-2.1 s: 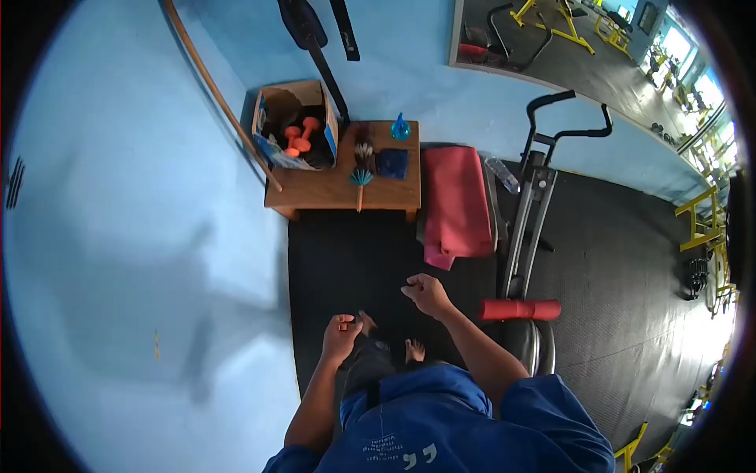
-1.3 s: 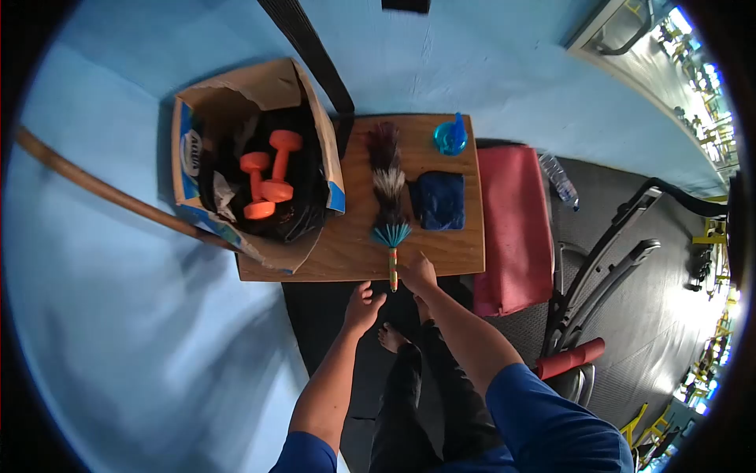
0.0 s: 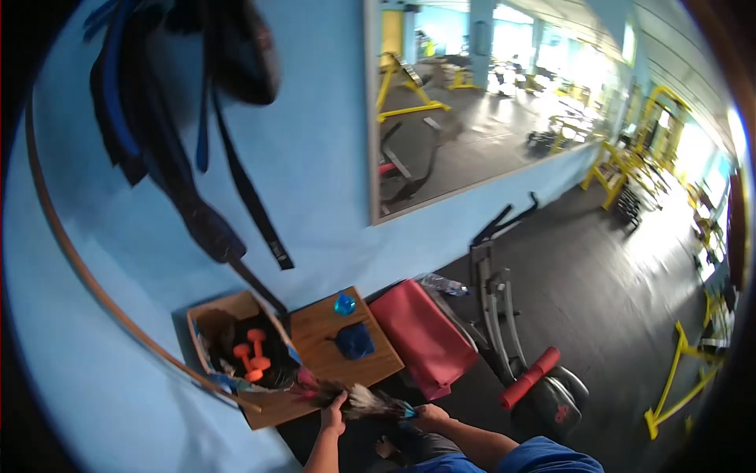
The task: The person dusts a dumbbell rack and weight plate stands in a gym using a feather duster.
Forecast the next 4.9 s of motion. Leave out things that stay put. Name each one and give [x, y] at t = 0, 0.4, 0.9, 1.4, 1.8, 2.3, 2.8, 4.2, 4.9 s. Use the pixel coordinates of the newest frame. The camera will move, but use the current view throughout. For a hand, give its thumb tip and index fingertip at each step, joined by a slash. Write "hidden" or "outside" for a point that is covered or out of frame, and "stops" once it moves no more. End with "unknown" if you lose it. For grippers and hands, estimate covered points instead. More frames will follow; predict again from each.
feather duster with teal collar: [367, 401] [444, 430] outside outside [640, 438] [671, 375] [678, 317] [682, 241] [673, 212]
left hand: [343, 392]/[343, 388] [440, 413]/[434, 410] [574, 468]/[569, 467] [627, 449]/[624, 442] [658, 406]/[652, 406] [679, 348]/[673, 351] [683, 295]/[678, 297] [681, 223]/[679, 223] [674, 200]/[671, 195]
right hand: [407, 420]/[411, 416] [483, 463]/[483, 457] outside unknown

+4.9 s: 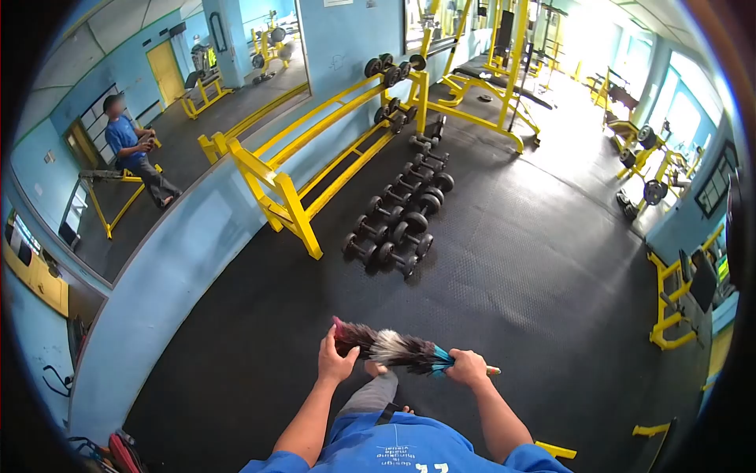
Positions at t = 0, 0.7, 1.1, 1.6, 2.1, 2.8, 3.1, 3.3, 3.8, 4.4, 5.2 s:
feather duster with teal collar: [399, 350] [375, 221] [352, 183] [312, 176] [291, 163] [278, 154] [276, 150] [275, 165] [266, 152] [317, 161] [321, 150]
left hand: [357, 347]/[333, 325] [339, 215]/[322, 208] [325, 178]/[306, 177] [329, 174]/[314, 175] [303, 166]/[291, 164] [296, 167]/[283, 161] [299, 172]/[289, 167] [301, 173]/[294, 170] [300, 172]/[293, 170] [296, 167]/[289, 161] [297, 159]/[290, 153]
right hand: [446, 369]/[452, 361] [422, 239]/[424, 234] [394, 192]/[391, 190] [352, 189]/[348, 186] [322, 174]/[321, 171] [306, 154]/[304, 153] [303, 152]/[300, 151] [299, 153]/[295, 151] [292, 156]/[290, 154] [329, 174]/[331, 172] [333, 162]/[335, 160]

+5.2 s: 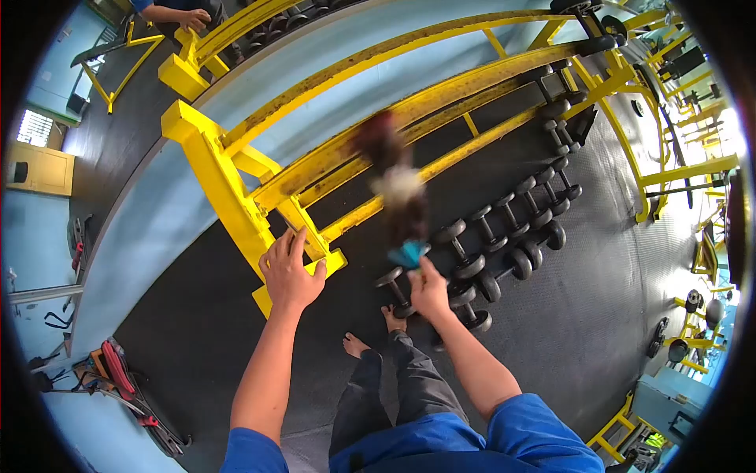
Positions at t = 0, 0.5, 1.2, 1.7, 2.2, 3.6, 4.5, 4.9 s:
feather duster with teal collar: [400, 197] [371, 223] [441, 192] [422, 139] [340, 72] [372, 141] [313, 112] [353, 85]
left hand: [320, 261]/[304, 229] [296, 219]/[273, 175] [301, 219]/[275, 173] [288, 219]/[265, 176] [282, 223]/[266, 177] [288, 219]/[269, 175] stops
right hand: [414, 273]/[421, 257] [412, 288]/[414, 272] [443, 269]/[453, 258] [416, 231]/[429, 218] [409, 122]/[408, 109] [436, 225]/[437, 203] [414, 101]/[403, 92] [466, 87]/[451, 77]

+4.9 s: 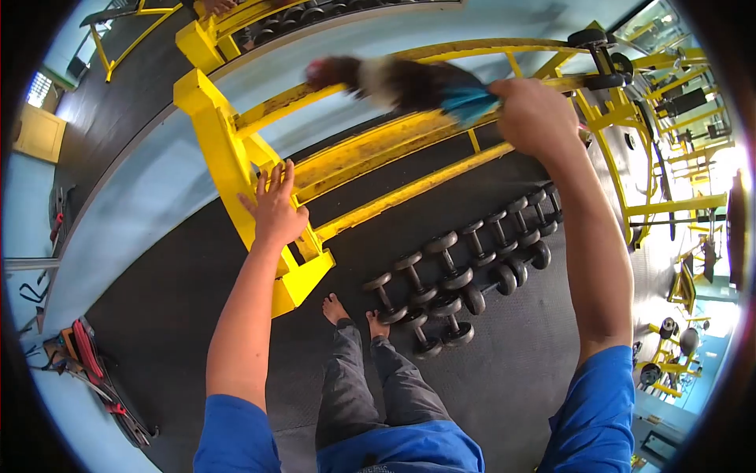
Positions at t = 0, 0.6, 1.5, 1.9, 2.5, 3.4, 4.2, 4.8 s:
feather duster with teal collar: [408, 85] [309, 78] [422, 182] [421, 190] [399, 222] [509, 158] [528, 75] [586, 72]
left hand: [298, 210]/[288, 162] [296, 209]/[288, 164] [343, 184]/[330, 142] unknown
right hand: [518, 110]/[502, 97] [407, 37]/[424, 42] [498, 239]/[494, 221] [474, 251]/[476, 235] [436, 277]/[437, 267] [496, 224]/[502, 217] [593, 119]/[580, 102] [612, 103]/[607, 102]

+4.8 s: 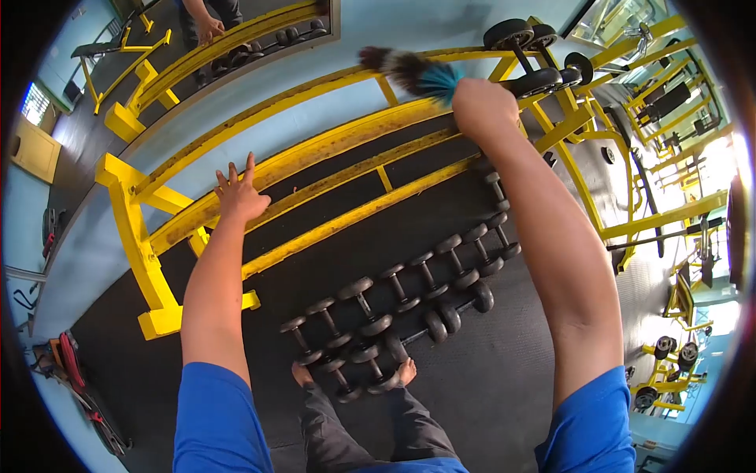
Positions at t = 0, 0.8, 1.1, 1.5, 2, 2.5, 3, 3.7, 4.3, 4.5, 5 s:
feather duster with teal collar: [410, 71] [341, 73] [394, 80] [402, 76] [449, 67] [405, 99] [427, 114] [404, 200] [452, 157] [513, 141] [524, 134]
left hand: [261, 199]/[251, 153] [257, 200]/[246, 158] [255, 200]/[248, 157] [261, 199]/[253, 154] [310, 182]/[292, 142] [342, 162]/[330, 121] [339, 161]/[329, 123] [333, 163]/[330, 124] [329, 162]/[330, 124] [338, 164]/[330, 123] [419, 132]/[414, 98]
right hand: [465, 101]/[464, 102] [415, 51]/[425, 49] [477, 94]/[479, 92] [495, 76]/[485, 64] [509, 99]/[506, 97] [482, 146]/[479, 128] [474, 180]/[474, 160] [446, 260]/[449, 246] [491, 219]/[491, 210] [516, 203]/[519, 196] [533, 193]/[534, 188]

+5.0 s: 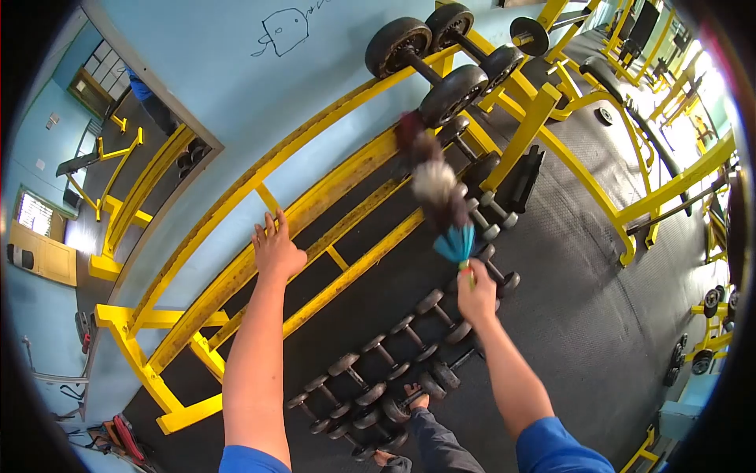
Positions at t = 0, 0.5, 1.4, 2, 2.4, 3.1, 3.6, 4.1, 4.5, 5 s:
feather duster with teal collar: [438, 190] [354, 126] [423, 219] [450, 217] [491, 269] [523, 154] [519, 137] [555, 140] outside outside
left hand: [292, 251]/[279, 211] [291, 255]/[277, 209] [289, 255]/[279, 210] [269, 281]/[241, 245] [290, 361]/[265, 327] [394, 234]/[360, 203] [446, 172]/[417, 139] [481, 75]/[466, 60] [473, 38]/[458, 19] [467, 45]/[448, 24]
right hand: [464, 272]/[468, 262] [426, 164]/[426, 160] [436, 296]/[441, 284] [467, 287]/[471, 277] [515, 344]/[511, 338] [567, 203]/[563, 196] [565, 183]/[561, 177] [607, 188]/[605, 187] [579, 15]/[572, 9] outside

